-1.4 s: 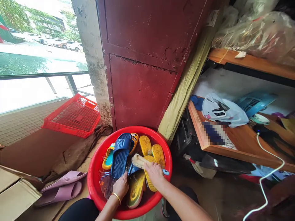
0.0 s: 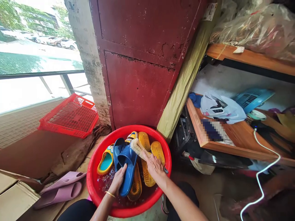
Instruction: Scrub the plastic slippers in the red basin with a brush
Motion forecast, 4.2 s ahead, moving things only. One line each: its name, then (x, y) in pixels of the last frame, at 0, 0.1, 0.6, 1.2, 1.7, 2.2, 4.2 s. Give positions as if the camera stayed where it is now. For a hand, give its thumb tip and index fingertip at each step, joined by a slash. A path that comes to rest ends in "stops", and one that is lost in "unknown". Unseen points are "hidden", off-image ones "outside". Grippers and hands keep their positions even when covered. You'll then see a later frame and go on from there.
scrub brush with blue handle: (141, 151) (143, 159) (155, 161) (159, 156) (144, 160) (149, 159) (134, 169)
navy blue slipper: (128, 167) (131, 167) (131, 162) (116, 151) stops
yellow slipper with navy insole: (136, 184) (136, 184) (136, 184) (137, 178) (133, 171) (135, 171) (137, 169)
left hand: (126, 165)/(129, 164) (129, 165)/(131, 166) (126, 163)/(126, 159) (137, 177)/(130, 169) (134, 171)/(126, 167) (132, 171)/(130, 164) (130, 171)/(135, 170)
right hand: (152, 164)/(144, 153) (156, 168)/(146, 158) (161, 168)/(155, 159) (161, 168)/(161, 157) (151, 171)/(147, 161) (154, 171)/(149, 163) (147, 183)/(138, 171)

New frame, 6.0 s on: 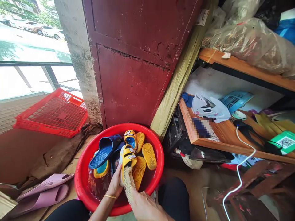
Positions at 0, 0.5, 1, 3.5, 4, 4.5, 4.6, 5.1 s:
scrub brush with blue handle: (130, 184) (131, 180) (158, 171) (146, 147) (128, 158) (145, 146) (145, 149) (134, 164)
yellow slipper with navy insole: (127, 163) (127, 163) (114, 140) (105, 156) stops
yellow slipper with teal insole: (101, 169) (101, 169) (101, 169) (129, 167) (127, 165) (126, 164) (121, 157) (130, 156)
left hand: (124, 164)/(128, 162) (125, 165)/(128, 162) (109, 138)/(110, 137) (125, 165)/(128, 163) (125, 167)/(127, 165) (123, 166)/(123, 160) (121, 160)/(118, 153) (133, 162)/(125, 152)
right hand: (133, 198)/(129, 186) (133, 192)/(129, 185) (155, 171)/(152, 169) (146, 160)/(145, 150) (143, 164)/(137, 156) (148, 161)/(144, 153) (147, 163)/(145, 152) (135, 168)/(130, 161)

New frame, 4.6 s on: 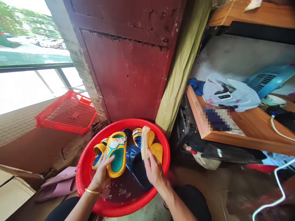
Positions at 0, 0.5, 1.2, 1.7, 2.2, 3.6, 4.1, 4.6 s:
scrub brush with blue handle: (145, 145) (133, 161) (150, 153) (146, 157) (142, 149) (127, 168) (113, 178) (148, 148)
navy blue slipper: (137, 166) (137, 166) (137, 166) (130, 173) (124, 157) (115, 150) (105, 145) (106, 146)
yellow slipper with teal insole: (116, 154) (125, 152) (116, 155) stops
left hand: (117, 157)/(116, 149) (130, 159)/(123, 148) (120, 158)/(116, 151) (128, 172)/(128, 156) (124, 165)/(122, 152) (113, 150)/(107, 145) (107, 150)/(98, 143) unknown
right hand: (147, 161)/(146, 149) (133, 166)/(128, 158) (144, 157)/(146, 155) (141, 163)/(144, 159) (138, 164)/(141, 152) (137, 179)/(131, 167) (124, 191)/(119, 181) (150, 161)/(150, 151)

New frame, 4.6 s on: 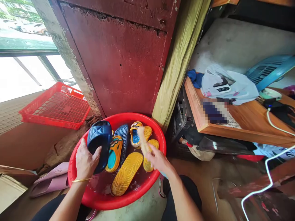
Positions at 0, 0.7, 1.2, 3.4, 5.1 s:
scrub brush with blue handle: (144, 143) (144, 149) (130, 144) (123, 151) (155, 142)
yellow slipper with teal insole: (127, 174) (123, 168) (120, 158) (116, 154) (106, 176)
right hand: (146, 156)/(146, 146) (148, 160)/(146, 148) (140, 160)/(133, 149) (134, 168)/(128, 156) (153, 148)/(154, 139)

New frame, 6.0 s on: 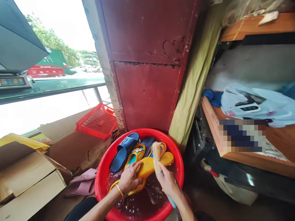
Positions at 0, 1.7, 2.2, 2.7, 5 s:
scrub brush with blue handle: (158, 163) (148, 188) (144, 188) (144, 189) (168, 167)
yellow slipper with navy insole: (148, 166) hidden hidden (138, 157) (150, 167)
right hand: (159, 174)/(158, 162) (144, 181)/(141, 178) (143, 196)/(140, 189) (147, 204)/(141, 197) (169, 177)/(167, 166)

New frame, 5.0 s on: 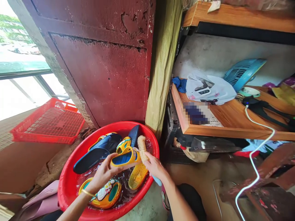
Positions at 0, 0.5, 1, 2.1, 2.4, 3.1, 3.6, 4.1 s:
scrub brush with blue handle: (144, 153) (132, 161) (130, 160) (129, 156) (123, 159) (109, 186) (112, 185) (137, 156)
yellow slipper with navy insole: (125, 159) (84, 173) stops
small yellow slipper with blue patterned insole: hidden (120, 178) (122, 168) (112, 163) (106, 157) (106, 152) (106, 151) (112, 151)
left hand: (122, 168)/(120, 156) (120, 174)/(121, 169) (116, 171)/(116, 167) (111, 161)/(114, 163) (103, 156)/(107, 159) (101, 156)/(103, 157) (104, 155)/(103, 156) (110, 159)/(107, 155)
right hand: (145, 162)/(143, 153) (135, 174)/(130, 166) (135, 175)/(130, 170) (132, 172)/(130, 160) (128, 176)/(124, 164) (115, 198)/(109, 196) (117, 196)/(112, 194) (134, 161)/(135, 153)

